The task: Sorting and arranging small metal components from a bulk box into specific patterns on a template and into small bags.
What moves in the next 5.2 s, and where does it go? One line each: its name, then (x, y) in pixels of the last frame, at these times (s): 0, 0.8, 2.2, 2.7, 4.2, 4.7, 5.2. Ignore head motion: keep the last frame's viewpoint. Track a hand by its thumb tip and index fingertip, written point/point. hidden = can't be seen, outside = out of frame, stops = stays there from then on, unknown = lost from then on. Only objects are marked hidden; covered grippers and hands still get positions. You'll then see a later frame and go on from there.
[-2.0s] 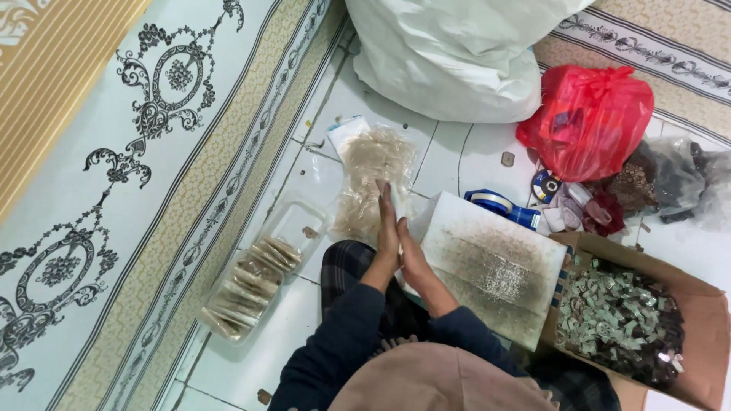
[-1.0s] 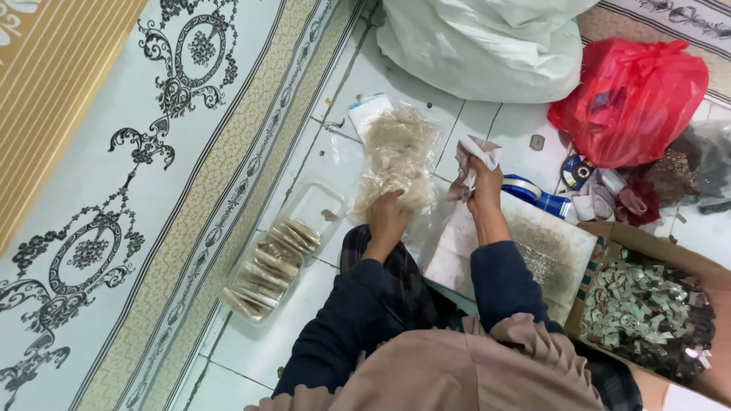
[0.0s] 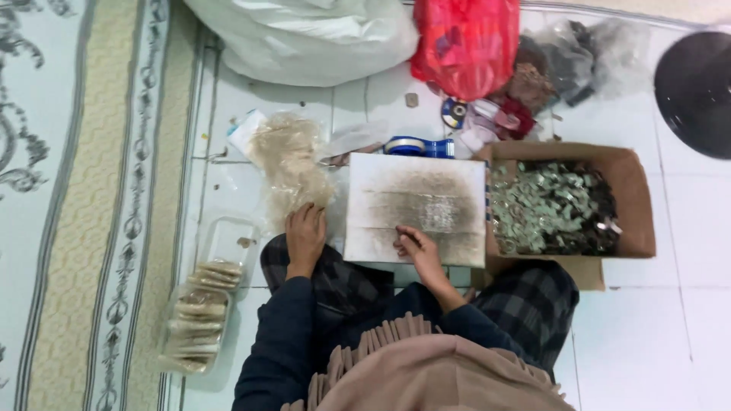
round metal ring: hidden hidden hidden (535, 204) (423, 173) stops
round metal ring: hidden hidden hidden (550, 205) (437, 175) stops
left hand: (324, 213)/(321, 208) (524, 220)/(530, 209) (527, 215)/(531, 200) (534, 207)/(534, 200) (505, 208)/(506, 200) (496, 208)/(499, 199) (502, 202)/(505, 192)
right hand: (402, 237)/(398, 228) (555, 209)/(554, 200) (536, 221)/(534, 214) (558, 206)/(559, 202) (521, 211)/(521, 200) (520, 213)/(515, 201) (524, 206)/(523, 201)

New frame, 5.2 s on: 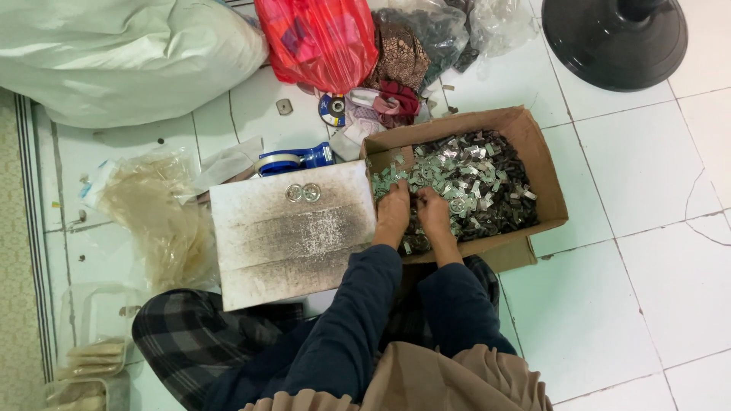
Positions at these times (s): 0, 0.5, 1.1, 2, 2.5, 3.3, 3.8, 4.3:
round metal ring: hidden (393, 188) (289, 203) (292, 209) stops
round metal ring: hidden (418, 186) (309, 202) stops
round metal ring: hidden hidden hidden hidden hidden (313, 215) (290, 210) (295, 223)
round metal ring: hidden hidden hidden hidden hidden (343, 201) (312, 206) (316, 217)
left hand: (400, 199)/(402, 188) (390, 193)/(391, 182) (288, 209)/(282, 197) (397, 209)/(395, 206) (398, 203)/(399, 202) (310, 223)/(304, 218) (287, 219)/(277, 210) (407, 212)/(411, 203)
right hand: (420, 200)/(418, 195) (425, 188)/(429, 182) (315, 201)/(318, 193) (421, 202)/(423, 196) (417, 210)/(417, 203) (341, 210)/(342, 203) (309, 213)/(313, 201) (425, 200)/(425, 192)

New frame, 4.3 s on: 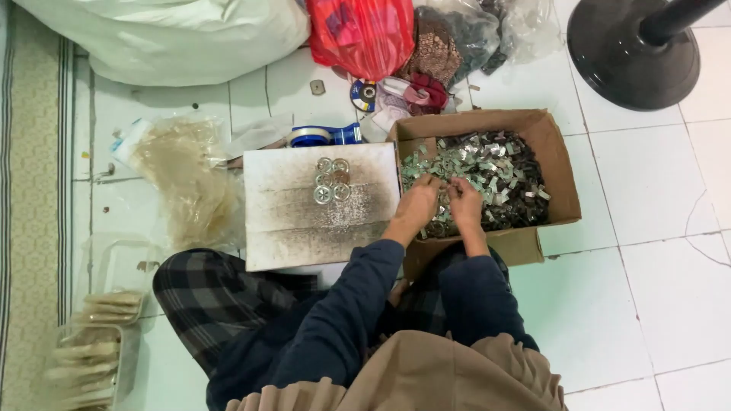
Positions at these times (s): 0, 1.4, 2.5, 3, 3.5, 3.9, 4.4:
round metal ring: hidden hidden (353, 183) (327, 209) stops
round metal ring: hidden (451, 189) (394, 178) (344, 207) stops
left hand: (435, 194)/(440, 186) (433, 199)/(437, 196) (356, 189)/(358, 183) (421, 213)/(422, 217) (422, 214)/(421, 217) (422, 212)/(421, 216) (439, 199)/(434, 190)
right hand: (452, 185)/(452, 179) (457, 187)/(457, 184) (385, 180)/(387, 173) (440, 204)/(437, 192) (441, 204)/(440, 199) (447, 196)/(447, 191) (456, 190)/(452, 185)

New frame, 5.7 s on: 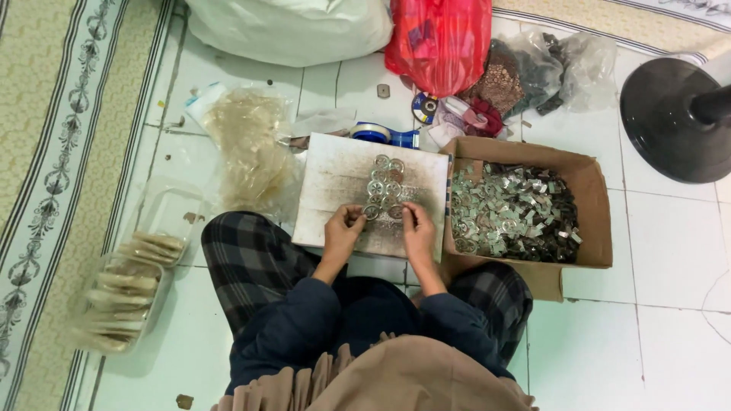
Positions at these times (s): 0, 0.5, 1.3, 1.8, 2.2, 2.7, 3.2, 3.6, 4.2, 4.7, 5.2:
round metal ring: (395, 211) (386, 217) (383, 216) (378, 222) (377, 224) (377, 227) hidden hidden hidden hidden (389, 225)
small clear plastic bag: hidden hidden hidden hidden hidden hidden (242, 145) (255, 133) (322, 184) (334, 205) (353, 207)
left hand: (364, 217)/(361, 211) (367, 222)/(364, 216) (366, 220)/(364, 218) (366, 221)/(359, 214) (313, 209)/(315, 201) (258, 200)/(250, 187) (255, 196)/(256, 191) (243, 194)/(247, 188) (328, 205)/(323, 190) (332, 226)/(335, 205) (339, 207)/(340, 186)
right hand: (405, 210)/(402, 202) (393, 215)/(394, 205) (386, 217)/(388, 214) (385, 220)/(389, 215) (348, 204)/(348, 199) (257, 150)/(263, 136) (252, 132)/(254, 130) (277, 109)/(279, 107) (336, 205)/(339, 202) (339, 238)/(342, 233) (388, 226)/(408, 215)

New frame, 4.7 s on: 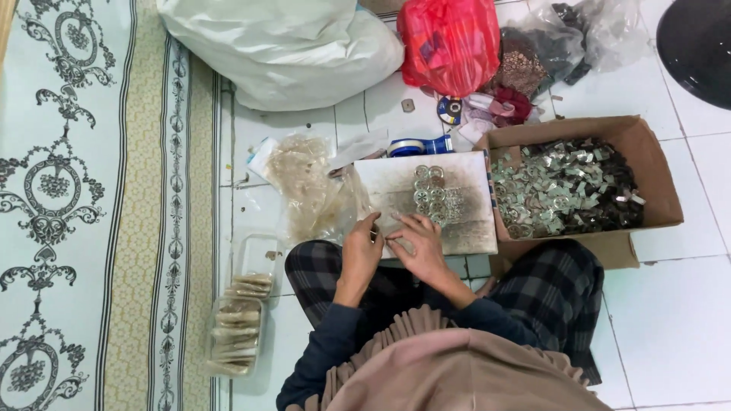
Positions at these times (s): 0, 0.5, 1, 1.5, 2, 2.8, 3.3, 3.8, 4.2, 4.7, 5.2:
round metal ring: (437, 196) (437, 196) (437, 196) (437, 196) (437, 196) (436, 198) (435, 200) (434, 207) (436, 211) (404, 181) hidden
round metal ring: hidden (435, 221) (435, 216) (388, 218) hidden hidden hidden hidden hidden hidden hidden
small clear plastic bag: (377, 215) (393, 212) (395, 219) (390, 220) (387, 214) (406, 222) (399, 222) (398, 220) (399, 221) (393, 210) (377, 223)
left hand: (378, 234)/(378, 215) (381, 216)/(377, 196) (386, 216)/(387, 201) (379, 212)/(382, 196) (372, 210)/(373, 193) (389, 220)/(394, 204) (380, 212)/(386, 197) (378, 211)/(385, 197) (380, 212)/(386, 197) (377, 202)/(384, 187) (360, 209)/(365, 193)
right hand: (388, 243)/(389, 239) (433, 222)/(451, 207) (431, 219)/(437, 212) (414, 210)/(413, 197) (431, 214)/(433, 200) (431, 215)/(431, 196) (428, 213)/(442, 191) (427, 214)/(439, 199) (422, 214)/(433, 206) (406, 193)/(413, 175) (413, 198)/(437, 190)

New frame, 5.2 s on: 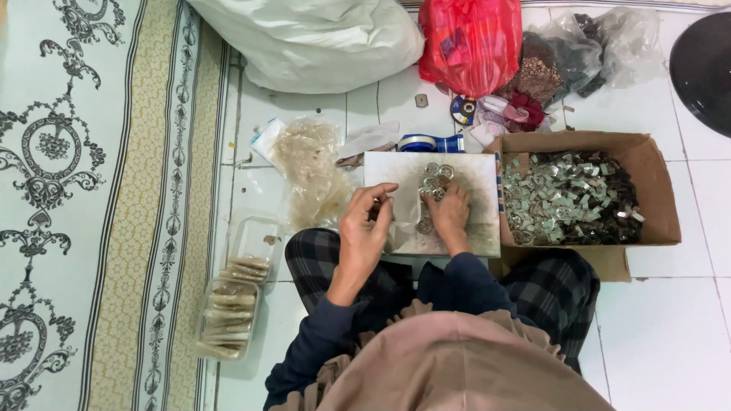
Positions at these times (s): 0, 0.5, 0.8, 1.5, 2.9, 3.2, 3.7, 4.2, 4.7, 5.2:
round metal ring: (432, 169) (432, 169) (432, 169) (432, 169) (432, 169) (432, 169) (432, 169) (432, 169) (434, 172) (408, 183)
round metal ring: (429, 182) (429, 182) (433, 187) (439, 196) hidden hidden hidden hidden hidden hidden
round metal ring: (439, 192) (447, 191) (414, 205) hidden hidden hidden hidden hidden hidden hidden
small clear plastic bag: (404, 215) (411, 213) (414, 209) (414, 205) (420, 200) (418, 201) (420, 200) (413, 199) (408, 196) (407, 206)
left hand: (387, 200)/(394, 183) (397, 202)/(405, 188) (395, 200)/(403, 185) (400, 203)/(408, 190) (402, 195)/(413, 179) (397, 199)/(407, 184) (399, 196)/(409, 182) (391, 193)/(401, 178) (385, 190)/(395, 175) (388, 187)/(395, 173)
right hand: (423, 194)/(447, 188) (450, 187)/(457, 185) (430, 190)/(435, 178) (429, 204)/(438, 194) (436, 177)/(449, 160) (432, 187)/(444, 171) (449, 179)/(454, 168) (447, 160)/(448, 152) (432, 172)/(439, 165) (412, 188)/(416, 176)

